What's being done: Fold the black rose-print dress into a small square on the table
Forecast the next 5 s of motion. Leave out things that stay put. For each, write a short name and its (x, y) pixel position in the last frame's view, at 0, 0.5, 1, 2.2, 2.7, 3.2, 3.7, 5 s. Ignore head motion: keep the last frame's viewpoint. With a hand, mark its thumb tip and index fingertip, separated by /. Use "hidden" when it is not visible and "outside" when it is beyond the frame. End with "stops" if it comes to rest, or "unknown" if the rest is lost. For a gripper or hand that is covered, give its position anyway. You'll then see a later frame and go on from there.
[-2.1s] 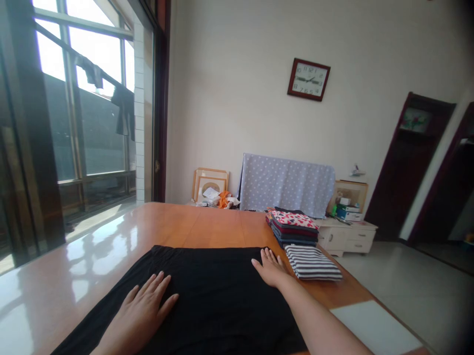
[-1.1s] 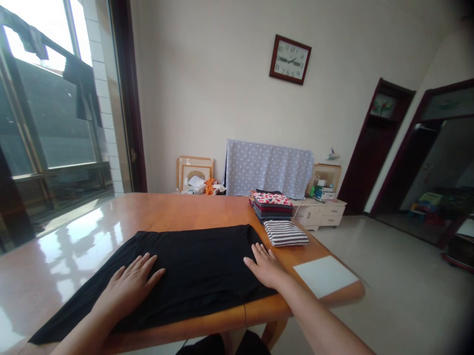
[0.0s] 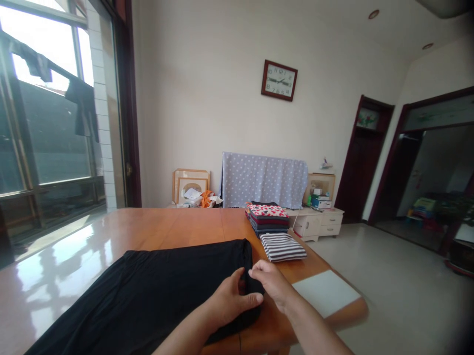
black dress: (163, 298) (167, 286) (159, 296) (143, 306) (152, 305) (158, 300) (166, 286) (168, 283)
left hand: (259, 298)/(246, 271) (243, 289)/(243, 270) (224, 293)/(227, 271) (157, 298)/(159, 292) (144, 313)/(157, 295) (196, 249)/(199, 247) (202, 249)/(204, 245) (213, 248)/(213, 242)
right hand: (252, 271)/(255, 276) (248, 244)/(251, 248) (238, 234)/(239, 236) (200, 244)/(201, 245) (217, 249)/(217, 253) (223, 247)/(223, 251) (224, 242)/(224, 246) (213, 271)/(210, 273)

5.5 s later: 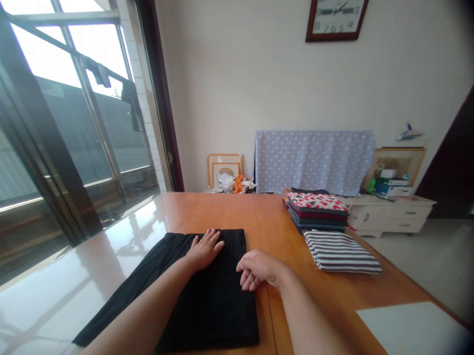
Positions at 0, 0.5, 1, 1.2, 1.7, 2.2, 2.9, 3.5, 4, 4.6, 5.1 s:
black dress: (189, 289) (189, 293) (189, 294) (188, 295) (195, 292) (204, 291) (220, 288) (220, 288) (222, 289) (218, 288) (215, 288)
left hand: (224, 242)/(221, 233) (212, 266)/(211, 250) (150, 265)/(133, 275) (153, 270)/(136, 279) (155, 283)/(148, 283) (179, 259)/(183, 254) (213, 241)/(210, 248) (221, 215)/(222, 219) (225, 273)/(223, 257) (217, 274)/(221, 263) (217, 295)/(218, 265)
right hand: (241, 270)/(238, 272) (231, 273)/(229, 277) (231, 267)/(229, 270) (232, 264)/(230, 268) (234, 259)/(232, 262) (238, 252)/(237, 256) (239, 249)/(238, 258) (241, 265)/(234, 258) (243, 264)/(239, 252) (237, 273)/(239, 271) (238, 293)/(232, 279)

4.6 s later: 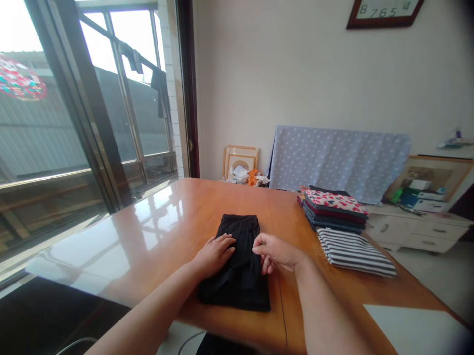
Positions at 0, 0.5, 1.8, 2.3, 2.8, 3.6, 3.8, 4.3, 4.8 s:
left hand: (236, 250)/(238, 242) (235, 265)/(235, 243) (226, 304)/(233, 253) (241, 248)/(240, 243) (225, 222)/(227, 224) (223, 208)/(221, 214) (226, 214)/(219, 219) (224, 208)/(221, 215) (239, 212)/(239, 216)
right hand: (254, 251)/(255, 250) (254, 266)/(249, 255) (260, 292)/(254, 276) (245, 230)/(243, 221) unknown

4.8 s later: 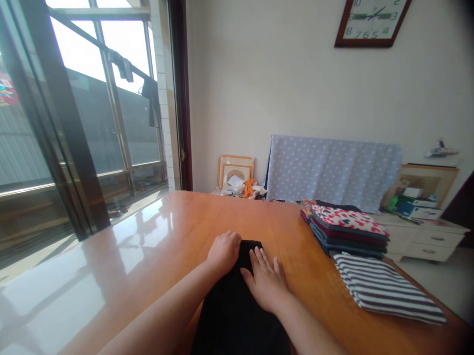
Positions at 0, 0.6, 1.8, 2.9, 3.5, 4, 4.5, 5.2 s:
black dress: (240, 300) (240, 300) (240, 307) (242, 312) stops
left hand: (240, 239)/(240, 243) (255, 266)/(249, 245) (243, 260)/(242, 246) (245, 268)/(246, 252) (244, 269)/(246, 252) unknown
right hand: (243, 268)/(252, 251) (259, 262)/(260, 250) (258, 265)/(258, 253) (244, 309)/(253, 279) (219, 343)/(230, 296) outside/(206, 333) outside/(238, 307) (251, 286)/(259, 265)

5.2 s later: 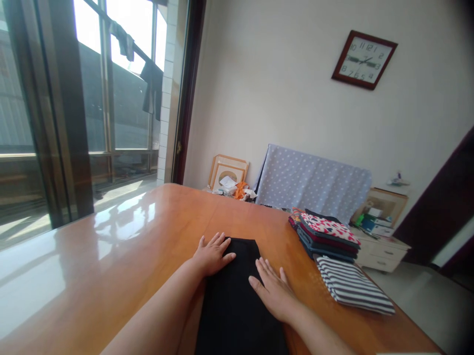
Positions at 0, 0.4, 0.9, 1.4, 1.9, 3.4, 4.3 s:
black dress: (241, 299) (241, 299) (238, 289) (237, 288) (240, 304) (248, 340) (255, 351)
left hand: (236, 255)/(232, 240) (226, 246)/(219, 235) (237, 264)/(241, 265) (242, 280)/(249, 275) (218, 210)/(217, 222) (227, 345)/(204, 336) (222, 319)/(229, 300)
right hand: (251, 278)/(256, 261) (255, 268)/(256, 257) (248, 243)/(246, 229) (245, 249)/(243, 247) (253, 259)/(251, 256) outside (275, 328)/(271, 320)

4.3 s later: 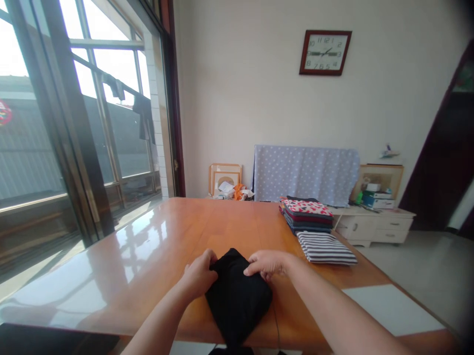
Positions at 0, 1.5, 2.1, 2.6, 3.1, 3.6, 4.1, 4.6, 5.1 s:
black dress: (238, 295) (261, 285) (260, 285) (259, 283) (257, 285) (258, 280) stops
left hand: (212, 277)/(216, 266) (265, 290)/(250, 261) (264, 291)/(249, 261) (252, 273)/(245, 256) (236, 271)/(231, 264) (245, 262)/(248, 259) (256, 275)/(252, 257) (226, 252)/(221, 247) (225, 279)/(229, 281)
right hand: (247, 277)/(248, 275) (300, 282)/(307, 294) (299, 279)/(307, 291) (289, 273)/(296, 284) (282, 278)/(280, 276) (271, 261)/(266, 253) (258, 269)/(264, 255) stops

